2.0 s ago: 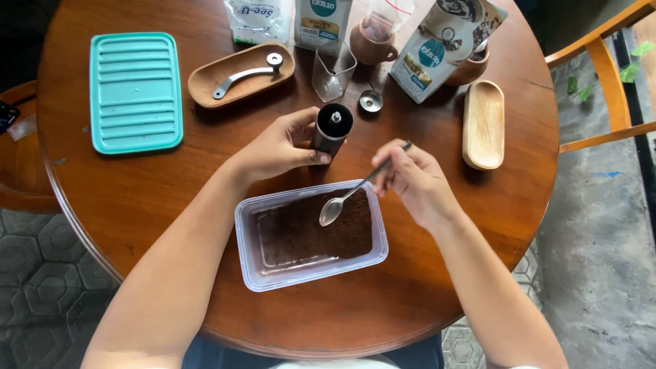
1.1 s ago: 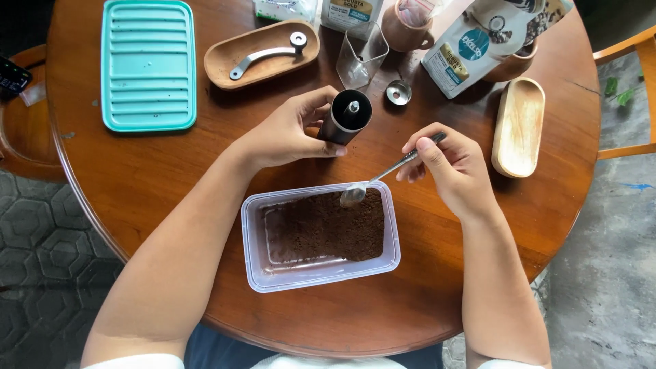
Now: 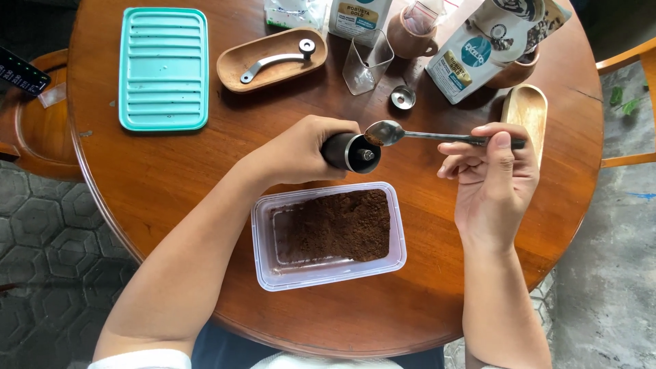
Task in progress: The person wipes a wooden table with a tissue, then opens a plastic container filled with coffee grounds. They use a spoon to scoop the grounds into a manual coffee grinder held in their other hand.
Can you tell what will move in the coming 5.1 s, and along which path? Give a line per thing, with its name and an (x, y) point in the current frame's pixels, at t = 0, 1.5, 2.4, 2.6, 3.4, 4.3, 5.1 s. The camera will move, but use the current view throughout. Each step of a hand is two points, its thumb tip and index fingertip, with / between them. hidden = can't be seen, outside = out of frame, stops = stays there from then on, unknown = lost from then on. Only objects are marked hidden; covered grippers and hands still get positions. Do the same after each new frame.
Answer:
long metal spoon: (441, 137) (464, 154) (392, 181) (397, 179) (403, 176) (411, 175) (437, 138)
black manual coffee grinder: (352, 153) (348, 145) (345, 143) (345, 142) (344, 141) (347, 143) (350, 152)
left hand: (337, 175)/(359, 155) (341, 168)/(354, 156) (339, 165)/(347, 154) (338, 165)/(346, 155) (338, 168)/(345, 155) (338, 167)/(347, 158) (337, 171)/(357, 158)
right hand: (506, 136)/(481, 138) (557, 155)/(516, 155) (416, 157)/(399, 172) (422, 155)/(404, 170) (426, 151)/(405, 168) (449, 144)/(428, 158) (499, 138)/(473, 136)

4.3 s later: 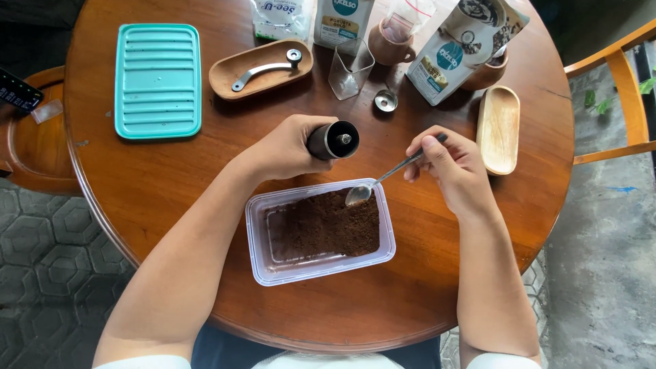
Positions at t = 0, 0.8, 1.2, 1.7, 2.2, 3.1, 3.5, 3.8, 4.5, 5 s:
long metal spoon: (396, 169) (417, 133) (398, 151) (379, 160) (444, 143) (384, 180) (390, 177) (391, 182) (420, 142) (410, 152)
right hand: (428, 138)/(411, 153) (472, 130)/(449, 129) (444, 166)/(419, 152) (414, 178)/(384, 163) (512, 153)/(475, 145) (404, 158)/(388, 173) (415, 151)/(398, 166) (432, 153)/(407, 166) (486, 141)/(453, 142) (454, 166)/(424, 147)

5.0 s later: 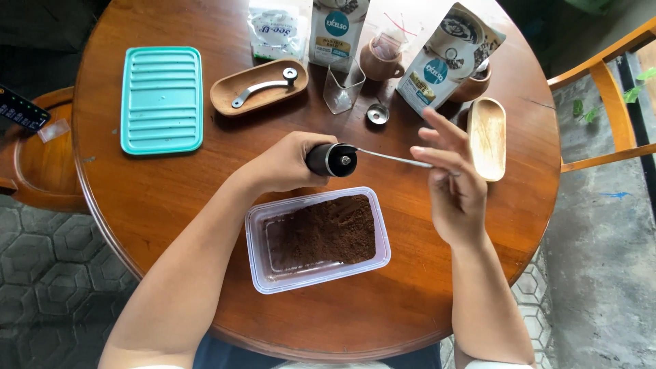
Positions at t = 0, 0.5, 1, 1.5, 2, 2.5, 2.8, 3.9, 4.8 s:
long metal spoon: (398, 159) (375, 164) (412, 164) (375, 184) (375, 186) (391, 179) (408, 172) (379, 163) (410, 156)
right hand: (439, 170)/(411, 153) (422, 183)/(391, 169) (468, 151)/(451, 156) (396, 164)/(386, 176) (394, 165)/(384, 177) (426, 151)/(407, 162) (461, 152)/(436, 157) (423, 182)/(395, 161) (468, 169)/(436, 159)

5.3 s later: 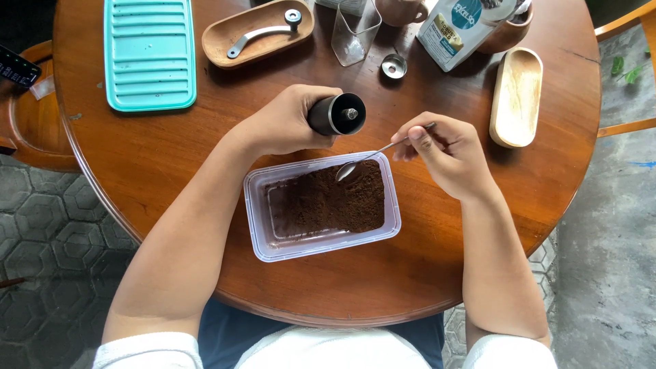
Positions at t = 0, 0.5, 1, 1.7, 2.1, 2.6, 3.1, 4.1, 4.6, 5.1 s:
long metal spoon: (383, 149) (385, 149) (390, 146) (396, 146) (402, 147) (423, 126) (421, 108) (405, 131) (424, 161) (404, 162)
right hand: (410, 127)/(395, 141) (409, 125)/(395, 142) (414, 122)/(399, 140) (424, 113)/(408, 134) (451, 113)/(422, 129) (498, 113)/(458, 116) (486, 110)/(458, 106) (449, 149)/(420, 131) (445, 131)/(435, 149) (422, 136)/(413, 154)

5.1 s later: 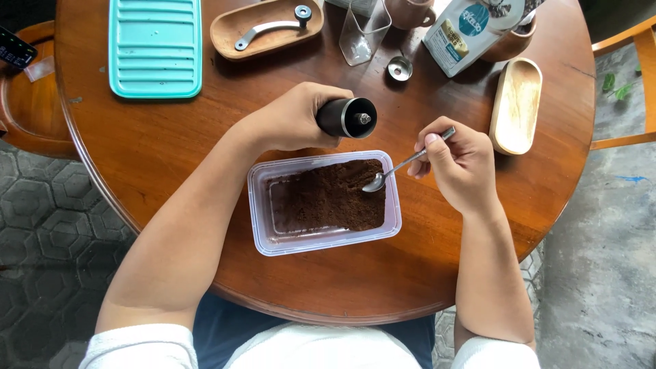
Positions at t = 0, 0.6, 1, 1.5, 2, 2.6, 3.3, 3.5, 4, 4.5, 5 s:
long metal spoon: (408, 161) (403, 153) (402, 155) (420, 148) (444, 118) (422, 131) (464, 117) (435, 127) (298, 216) (306, 234) (313, 208)
left hand: (331, 140)/(349, 128) (332, 140)/(349, 128) (333, 140)/(347, 129) (333, 140)/(350, 129) (328, 148)/(348, 136) (330, 147)/(343, 135) (332, 141)/(348, 130) (332, 140)/(345, 129) (329, 141)/(342, 130) (327, 143)/(343, 131) (325, 145)/(330, 132)
right hand: (428, 135)/(418, 154) (424, 133)/(410, 149) (420, 135)/(405, 150) (461, 122)/(439, 135) (500, 115)/(478, 119) (456, 139)/(441, 127) (532, 128)/(504, 118) (493, 120)/(470, 129) (324, 224)/(306, 227) (313, 254)/(305, 254) (329, 234)/(322, 239)

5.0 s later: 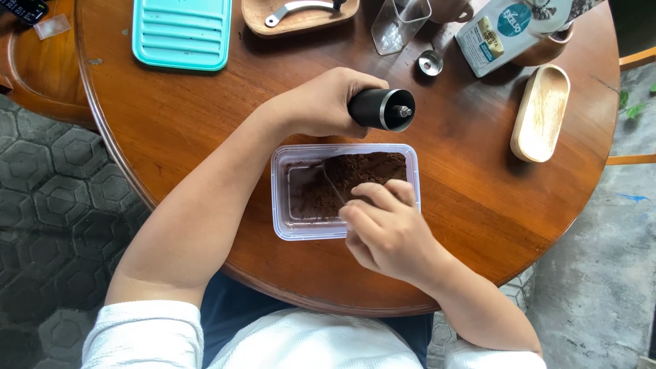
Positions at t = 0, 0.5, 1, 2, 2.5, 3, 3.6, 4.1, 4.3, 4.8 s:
long metal spoon: (339, 195) (330, 216) (350, 196) (415, 145) (416, 147) (421, 152) (460, 141) (477, 117) (460, 121) (493, 138)
left hand: (356, 132)/(365, 118) (356, 131)/(369, 119) (357, 132)/(369, 119) (359, 132)/(373, 121) (359, 131)/(375, 121) (360, 133)/(373, 122) (359, 132)/(374, 122) (360, 133)/(376, 124) (361, 132)/(377, 121) (366, 125)/(377, 113)
right hand: (353, 222)/(347, 227) (367, 225)/(352, 236) (372, 220)/(363, 228) (464, 140)/(432, 142) (459, 132)/(429, 138) (474, 126)/(448, 141) (528, 136)/(497, 137) (539, 132)/(511, 124) (516, 140)/(494, 125) (563, 148)/(525, 142)

